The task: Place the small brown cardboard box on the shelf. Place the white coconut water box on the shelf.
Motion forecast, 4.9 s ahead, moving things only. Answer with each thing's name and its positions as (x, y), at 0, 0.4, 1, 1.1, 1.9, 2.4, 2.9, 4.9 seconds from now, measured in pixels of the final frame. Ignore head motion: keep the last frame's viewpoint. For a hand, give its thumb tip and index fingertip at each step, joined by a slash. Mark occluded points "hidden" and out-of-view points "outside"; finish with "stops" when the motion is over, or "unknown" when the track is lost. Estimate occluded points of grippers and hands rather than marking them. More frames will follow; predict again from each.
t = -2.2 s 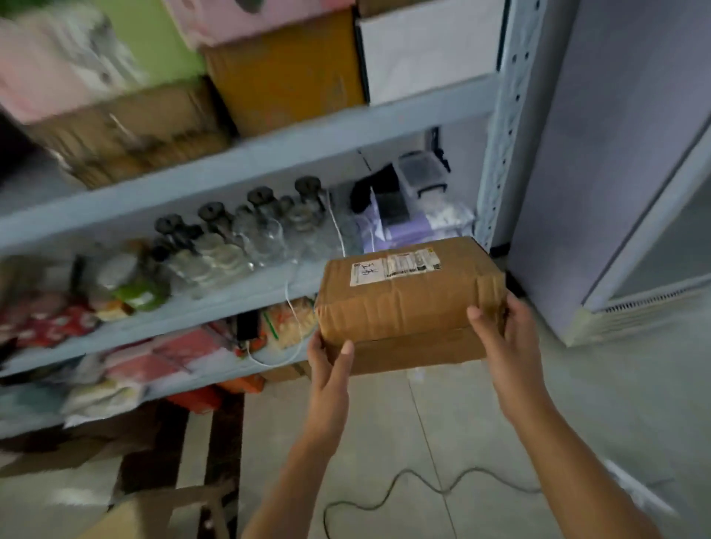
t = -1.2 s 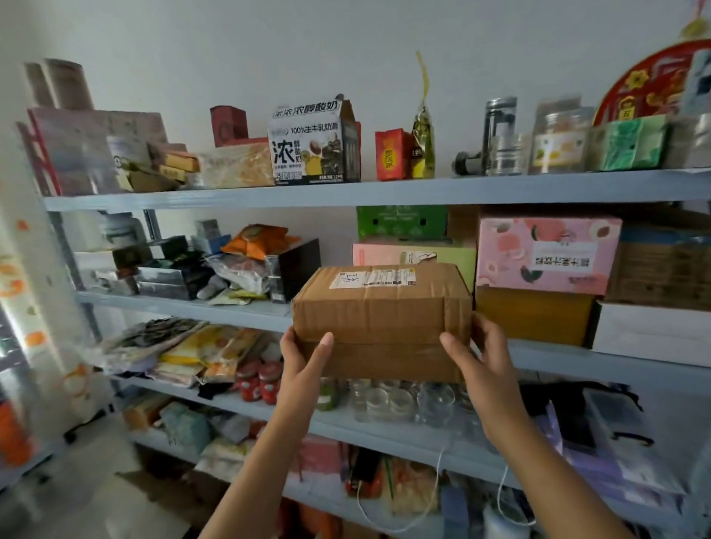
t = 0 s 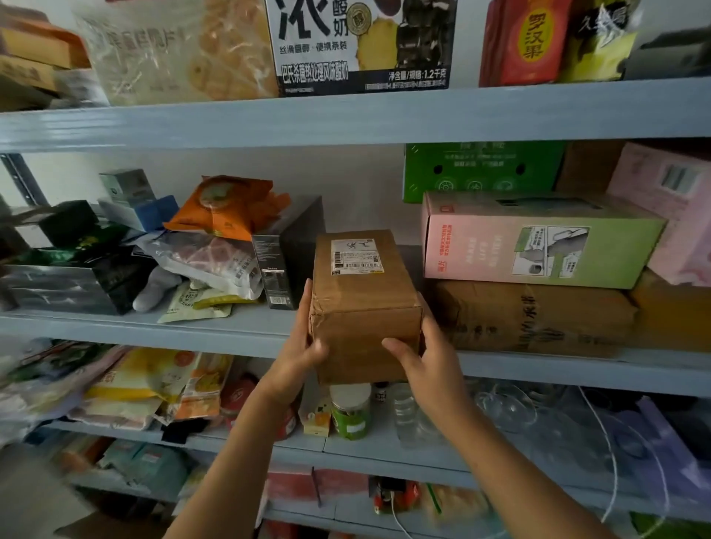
brown cardboard box with white shipping label: (363, 306) (365, 273) (380, 256) stops
left hand: (342, 331)/(314, 283) (347, 296)/(329, 276) (361, 281)/(342, 265) (362, 282)/(342, 264) (404, 264)/(400, 246) outside unknown
right hand: (385, 337)/(411, 292) (387, 313)/(410, 287) (385, 297)/(404, 276) (383, 292)/(403, 272) (442, 260)/(448, 236) outside unknown

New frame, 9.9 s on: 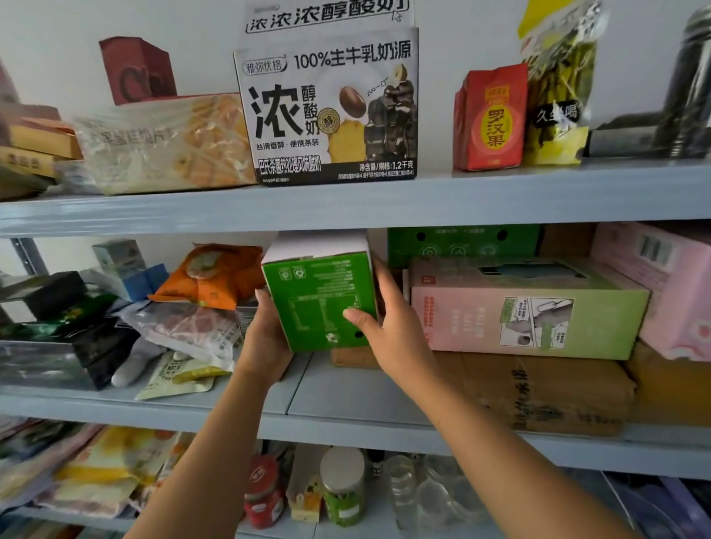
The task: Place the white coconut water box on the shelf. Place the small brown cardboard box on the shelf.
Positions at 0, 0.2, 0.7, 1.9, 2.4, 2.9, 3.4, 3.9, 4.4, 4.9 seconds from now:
brown cardboard box with white shipping label: (353, 357) (353, 357) (363, 316) (365, 302) stops
white and green coconut water box: (322, 291) (331, 280) (350, 260) (357, 251) stops
pink and green gradient box: (524, 309) (524, 309) (524, 309) (524, 309) (524, 309) (511, 309) (539, 320) stops
left hand: (276, 273)/(310, 275) (322, 280)/(320, 273) (335, 267)/(329, 260) (325, 262)/(330, 247) (400, 286)/(382, 270) (420, 275)/(415, 271) (546, 358)/(559, 331) unknown
right hand: (347, 309)/(366, 254) (354, 290)/(377, 243) (344, 321)/(354, 301) (355, 309)/(385, 285) (427, 333)/(435, 308) (447, 340)/(491, 290) (631, 379)/(639, 332) unknown

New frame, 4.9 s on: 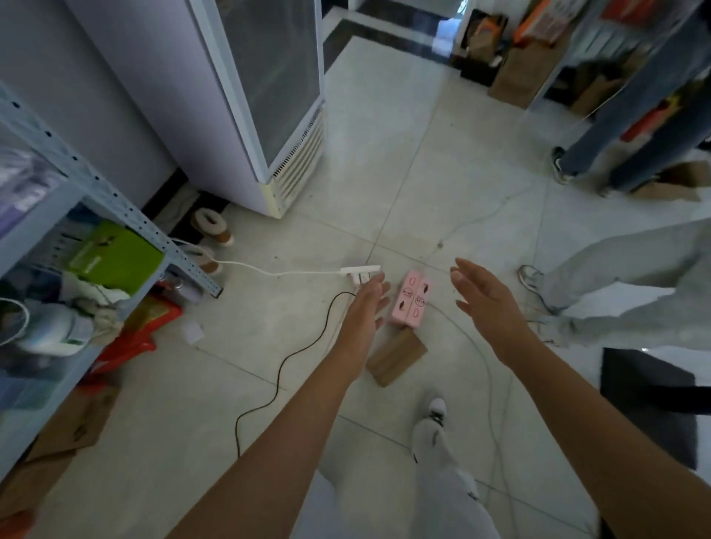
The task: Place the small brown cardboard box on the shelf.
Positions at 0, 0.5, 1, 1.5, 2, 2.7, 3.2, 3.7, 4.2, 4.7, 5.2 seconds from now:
plain brown cardboard box: (397, 356) (397, 356) (396, 355) (387, 356) (302, 290) hidden hidden hidden hidden hidden hidden
left hand: (377, 286)/(385, 274) (376, 348)/(374, 345) (374, 367)/(371, 373) (370, 361)/(366, 368) (277, 307)/(270, 315) unknown
right hand: (451, 274)/(452, 260) (417, 324)/(419, 321) (409, 337)/(419, 331) (397, 337)/(405, 334) (319, 264)/(325, 259) unknown

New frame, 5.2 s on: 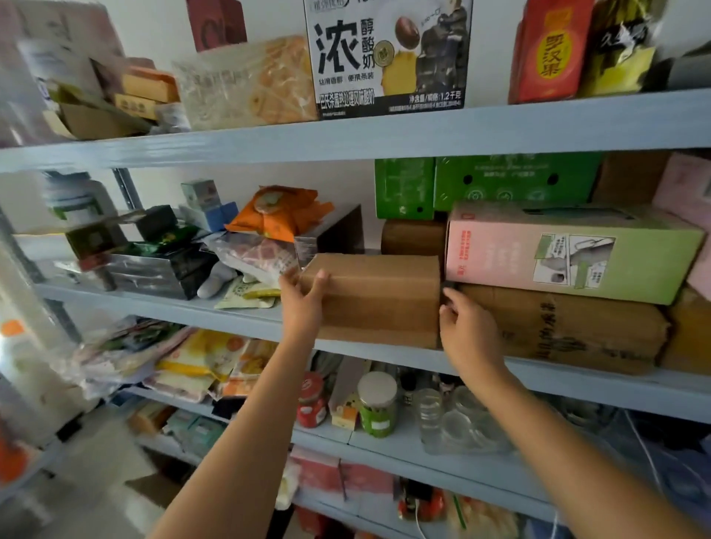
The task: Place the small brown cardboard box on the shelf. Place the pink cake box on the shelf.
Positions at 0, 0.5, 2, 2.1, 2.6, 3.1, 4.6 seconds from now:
plain brown cardboard box: (372, 298) (368, 293) (384, 275) (384, 275) (389, 283) stops
left hand: (324, 270)/(298, 265) (310, 275)/(309, 272) (382, 264)/(386, 252) (382, 262)/(386, 252) (459, 259)/(462, 234) unknown
right hand: (444, 305)/(446, 288) (374, 292)/(380, 264) (398, 269)/(391, 244) (399, 270)/(391, 245) (483, 261)/(488, 223) unknown

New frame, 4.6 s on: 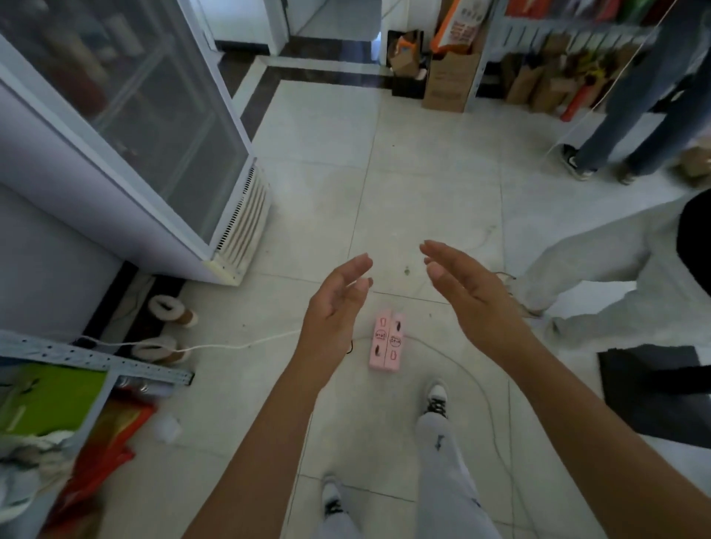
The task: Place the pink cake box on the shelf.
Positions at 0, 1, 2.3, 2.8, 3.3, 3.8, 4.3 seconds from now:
pink cake box: (388, 340) (385, 334) (347, 277) (242, 114) (55, 16) hidden hidden
left hand: (368, 278)/(372, 256) (379, 354)/(366, 359) (344, 291)/(331, 301) (235, 153)/(194, 162) (44, 121)/outside unknown
right hand: (429, 265)/(421, 242) (392, 315)/(395, 313) (362, 257)/(365, 254) (287, 101)/(291, 87) (164, 24)/outside unknown

